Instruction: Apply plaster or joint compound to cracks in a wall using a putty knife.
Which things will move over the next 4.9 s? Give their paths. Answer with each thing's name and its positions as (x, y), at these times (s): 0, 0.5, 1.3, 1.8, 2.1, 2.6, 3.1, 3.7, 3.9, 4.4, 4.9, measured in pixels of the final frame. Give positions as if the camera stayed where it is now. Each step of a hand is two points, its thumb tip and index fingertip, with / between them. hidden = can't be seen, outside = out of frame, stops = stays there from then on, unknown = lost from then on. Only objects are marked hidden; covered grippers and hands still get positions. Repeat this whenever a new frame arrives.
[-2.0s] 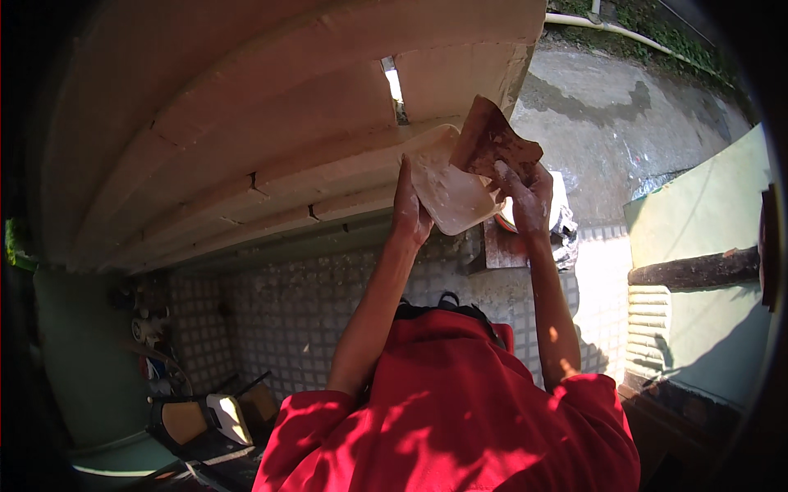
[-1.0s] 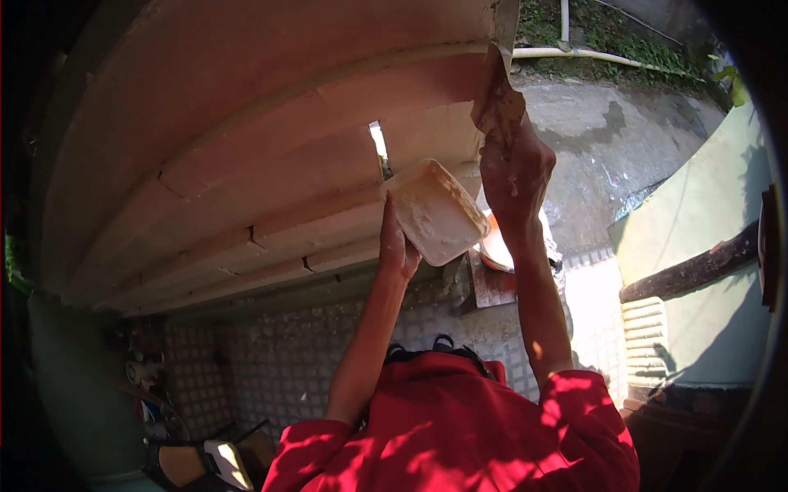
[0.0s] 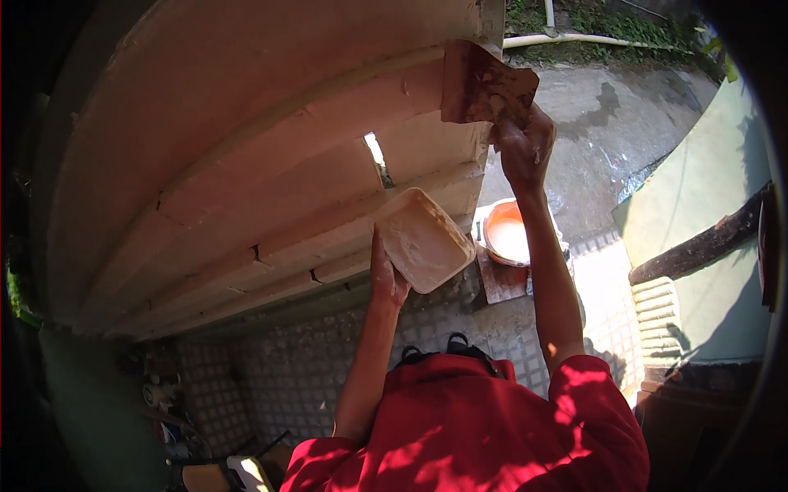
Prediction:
white square plastic tub: (424, 240) (416, 254) (404, 272) (398, 278) (398, 279) (397, 280) (397, 281) (388, 287) (384, 289) (373, 293) (360, 295)
wide plaster-smeared putty knife: (485, 86) (511, 87) (513, 84) (527, 83) (487, 90) (445, 100) (482, 93) (449, 93) (384, 109) (482, 94) (451, 108)
left hand: (373, 228)/(398, 217) (365, 244)/(389, 231) (357, 263)/(377, 249) (350, 272)/(369, 257) unknown
right hand: (503, 120)/(493, 110) (517, 126)/(515, 102) (523, 116)/(517, 114) (532, 113)/(528, 113) (509, 117)/(506, 118) (477, 122)/(476, 119) (502, 115)/(501, 111) (449, 134)/(448, 113) (393, 166)/(392, 131) (469, 133)/(476, 94) (456, 138)/(458, 137)

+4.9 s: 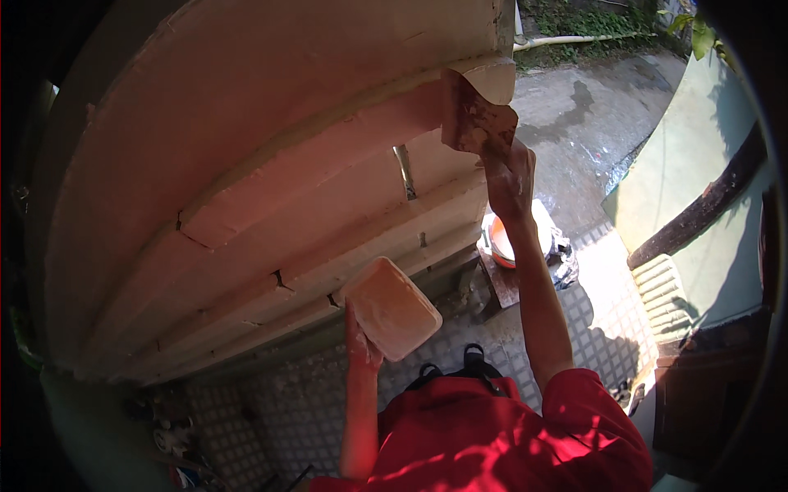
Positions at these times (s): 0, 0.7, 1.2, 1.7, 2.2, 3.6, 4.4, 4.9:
white square plastic tub: (392, 309) (392, 310) (399, 305) (407, 304) (424, 294) (467, 302) (426, 296) (408, 309)
wide plaster-smeared putty knife: (474, 117) (499, 100) (517, 89) (470, 96) (441, 250) (467, 297) (446, 234) (401, 155)
left hand: (345, 301)/(363, 287) (346, 303)/(365, 288) (352, 298)/(371, 283) (360, 299)/(376, 284) (374, 286)/(393, 268) (419, 292)/(441, 277) (373, 282)/(405, 269) unknown
right hand: (482, 143)/(481, 143) (507, 135)/(504, 89) (525, 122)/(517, 79) (481, 143)/(479, 89) (454, 257)/(444, 244) (472, 295)/(461, 267) (456, 237)/(453, 211) (408, 175)/(409, 135)

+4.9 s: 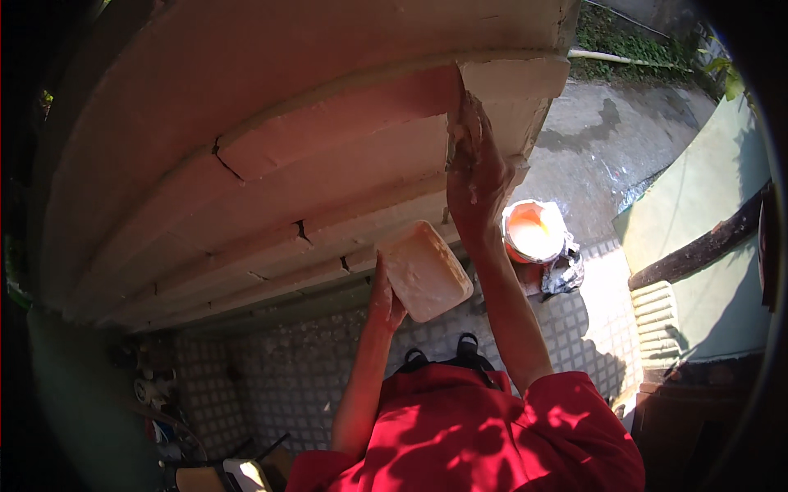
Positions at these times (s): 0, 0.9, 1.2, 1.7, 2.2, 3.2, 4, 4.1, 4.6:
white square plastic tub: (429, 276) (394, 293) (390, 294) (389, 292) (391, 288) (387, 293) (385, 293) (383, 294) (375, 296)
wide plaster-smeared putty knife: (462, 117) (455, 121) (444, 97) (486, 93) (501, 86) (480, 121) (517, 98) (478, 99) (463, 97)
right hand: (463, 137)/(474, 99) (458, 159)/(468, 113) (443, 135)/(442, 91) (492, 134)/(494, 88) (509, 125)/(511, 81) (475, 148)/(474, 128) (524, 132)/(526, 94) (486, 146)/(487, 97) (477, 142)/(479, 94)

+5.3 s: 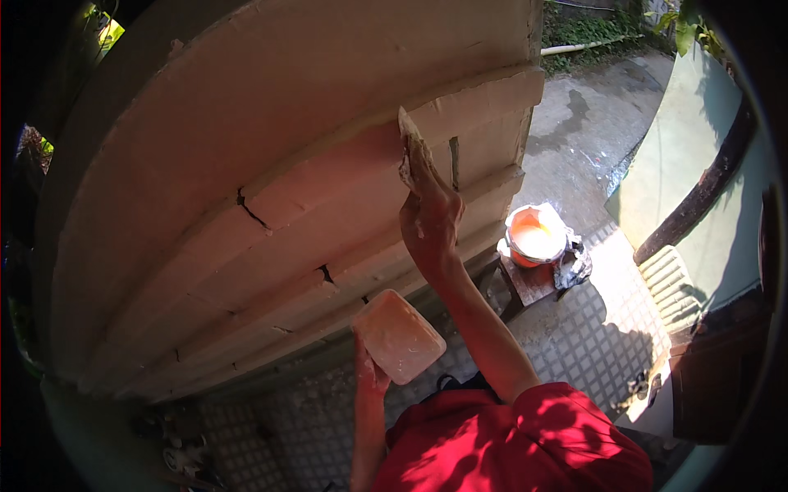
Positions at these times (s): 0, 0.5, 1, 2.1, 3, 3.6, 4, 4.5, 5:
white square plastic tub: (399, 336) (396, 335) (386, 344) (375, 345) (388, 341) (392, 339) (387, 350) (404, 344) (382, 345)
wide plaster-smeared putty knife: (410, 148) (375, 159) (353, 163) (433, 146) (378, 112) (337, 140) (341, 188) (398, 151) (393, 151)
left hand: (354, 329)/(373, 315) (349, 331)/(371, 317) (341, 343)/(365, 326) (330, 345)/(353, 327) (342, 339)/(365, 323) (346, 337)/(369, 321) (346, 352)/(360, 332) (360, 355)/(375, 331) (336, 352)/(351, 330)
right hand: (425, 194)/(417, 144) (395, 190)/(373, 159) (364, 190)/(351, 171) (450, 182)/(441, 138) (377, 140)/(369, 115) (374, 189)/(351, 148) (358, 236)/(334, 194) (421, 210)/(409, 155) (413, 206)/(398, 154)

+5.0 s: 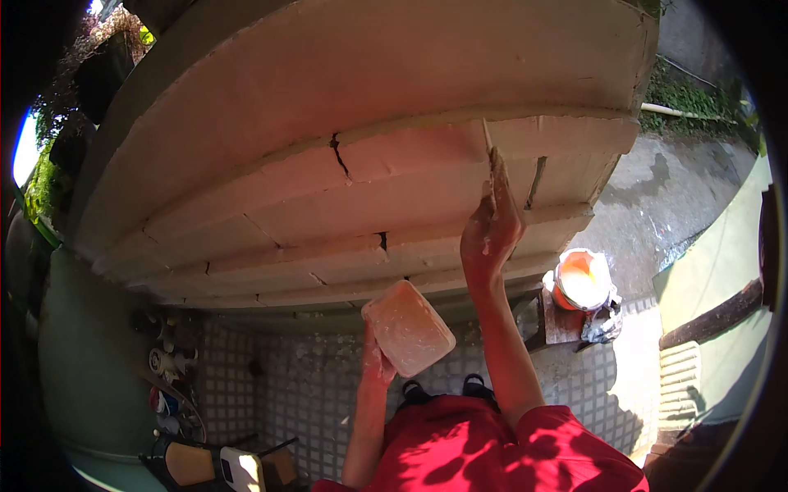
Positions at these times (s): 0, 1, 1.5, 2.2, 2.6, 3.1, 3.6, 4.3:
white square plastic tub: (409, 327) (392, 312) (414, 319) (445, 309) (456, 306) (453, 304) (447, 294) (424, 292)
wide plaster-smeared putty knife: (490, 150) (381, 206) (435, 306) (453, 296) (458, 297) (472, 291) (471, 279) (422, 282)
left hand: (365, 317)/(385, 303) (347, 291)/(380, 285) (373, 291)/(405, 286) (409, 281)/(438, 279) (419, 280)/(446, 280) (414, 278)/(439, 280) (404, 266)/(433, 265) (380, 264)/(418, 260)
right hand: (490, 208)/(494, 154) (405, 244)/(393, 207) (435, 308)/(445, 282) (466, 299)/(462, 269) (465, 298)/(466, 270) (474, 288)/(476, 267) (476, 279)/(481, 256) (438, 286)/(436, 258)

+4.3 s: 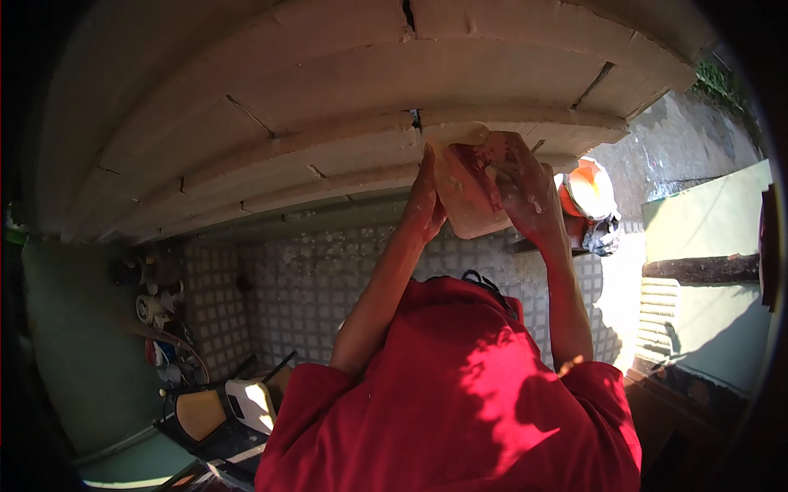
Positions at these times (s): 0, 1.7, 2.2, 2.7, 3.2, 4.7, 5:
white square plastic tub: (470, 182) (442, 170) (465, 166) (451, 167) (406, 209) (376, 218) (382, 216)
wide plaster-smeared putty knife: (481, 170) (480, 151) (517, 138) (530, 42) (422, 26) (433, 36) (483, 27)
left hand: (423, 146)/(457, 145) (390, 133)/(432, 133) (411, 129)/(446, 129) (397, 139)/(430, 136) (363, 172)/(395, 164) (323, 200)/(355, 188) (326, 200)/(357, 188)
right hand: (503, 175)/(498, 143) (503, 169)/(512, 133) (526, 156)/(537, 124) (529, 66)/(543, 50) (413, 70)/(416, 28) (456, 81)/(462, 39) (465, 73)/(469, 27)

